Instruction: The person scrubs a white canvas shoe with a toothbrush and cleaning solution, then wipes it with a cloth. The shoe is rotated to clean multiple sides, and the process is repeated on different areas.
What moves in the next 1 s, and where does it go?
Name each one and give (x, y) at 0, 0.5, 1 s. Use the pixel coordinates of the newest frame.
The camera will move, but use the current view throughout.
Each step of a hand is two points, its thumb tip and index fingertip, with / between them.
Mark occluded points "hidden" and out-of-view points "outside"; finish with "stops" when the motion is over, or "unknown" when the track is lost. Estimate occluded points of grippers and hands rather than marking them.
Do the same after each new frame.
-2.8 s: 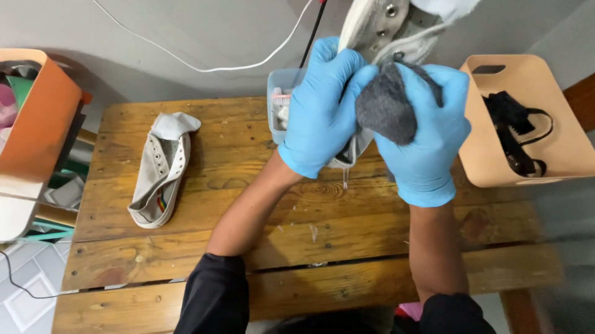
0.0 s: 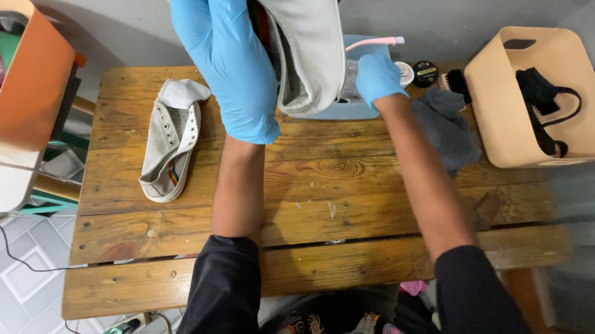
right hand: (365, 77)/(365, 82) (358, 74)/(358, 84) (409, 82)/(407, 89)

